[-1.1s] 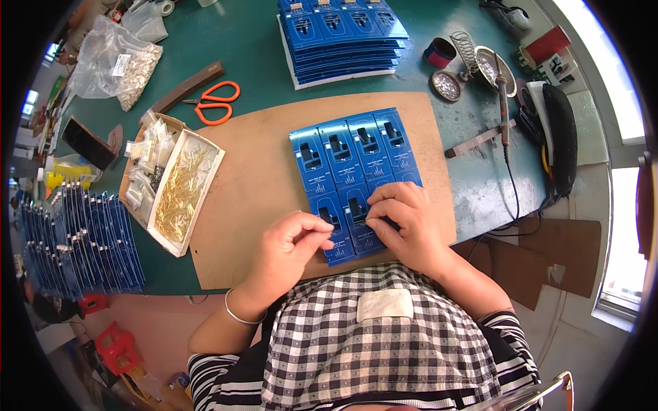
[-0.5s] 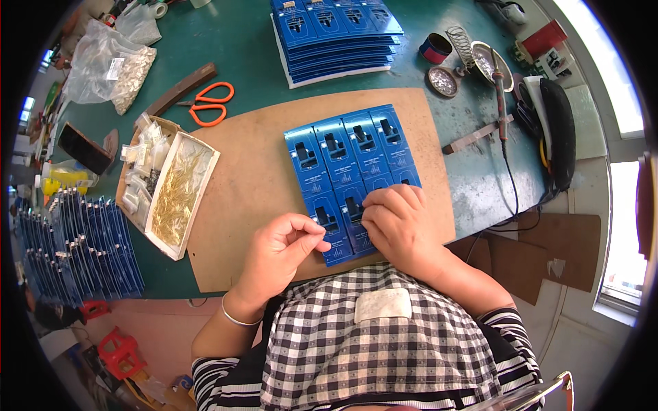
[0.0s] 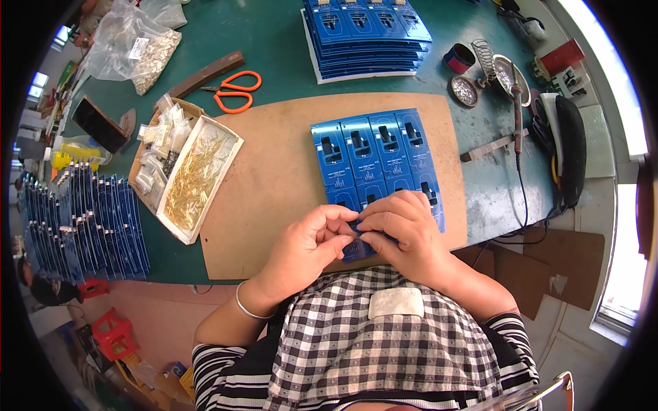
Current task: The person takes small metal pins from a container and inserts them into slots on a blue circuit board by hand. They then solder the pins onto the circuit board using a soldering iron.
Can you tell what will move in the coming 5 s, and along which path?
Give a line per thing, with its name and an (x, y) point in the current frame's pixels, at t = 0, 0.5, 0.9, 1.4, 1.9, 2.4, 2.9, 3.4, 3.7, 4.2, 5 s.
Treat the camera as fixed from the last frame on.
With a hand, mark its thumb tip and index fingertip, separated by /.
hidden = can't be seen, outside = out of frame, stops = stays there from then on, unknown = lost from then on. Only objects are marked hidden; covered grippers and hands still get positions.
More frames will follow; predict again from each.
left hand: (350, 238)/(354, 219) (261, 191)/(272, 172) (154, 189)/(159, 169) (184, 182)/(183, 174) (174, 175)/(173, 169) (303, 226)/(310, 207) (348, 235)/(357, 208) (193, 183)/(188, 172) (342, 249)/(342, 233) (344, 241)/(350, 229) (334, 251)/(338, 223)
right hand: (367, 237)/(367, 227) (370, 227)/(373, 225) (364, 226)/(366, 224) (361, 224)/(362, 222) (365, 227)/(362, 221) (367, 237)/(359, 220) (358, 236)/(356, 227) (385, 220)/(385, 216) (384, 221)/(385, 217) (388, 237)/(382, 221) (519, 117)/(494, 96)

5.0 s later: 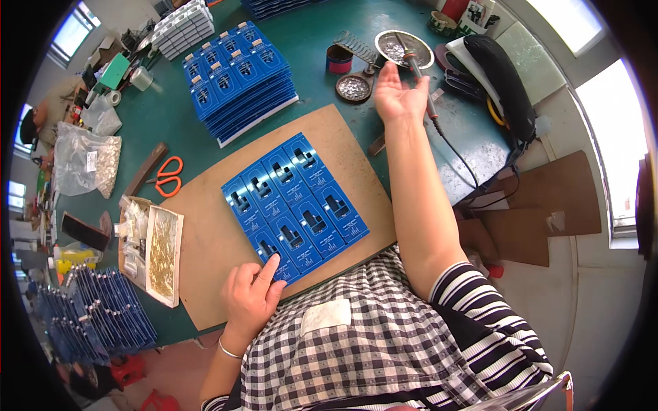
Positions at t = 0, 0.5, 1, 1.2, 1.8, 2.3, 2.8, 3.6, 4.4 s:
gray and red soldering iron: (422, 86) (454, 70) (349, 250) (347, 253) (293, 154) (276, 184) (269, 182) (317, 128) (271, 184)
thin silver solder wire: hidden hidden hidden hidden (221, 212) (243, 213) stops
left hand: (284, 282)/(276, 257) (247, 269)/(237, 247) (335, 281)/(320, 275) (336, 282)/(322, 280) (211, 224)/(205, 219) (234, 230)/(227, 226) stops
right hand: (430, 79)/(398, 73) (454, 81)/(461, 69) (334, 283)/(346, 262) (332, 279)/(343, 258) (352, 190)/(341, 151) (311, 204)/(320, 185) (309, 210)/(310, 178) (367, 116)/(365, 121) (303, 205)/(302, 188)

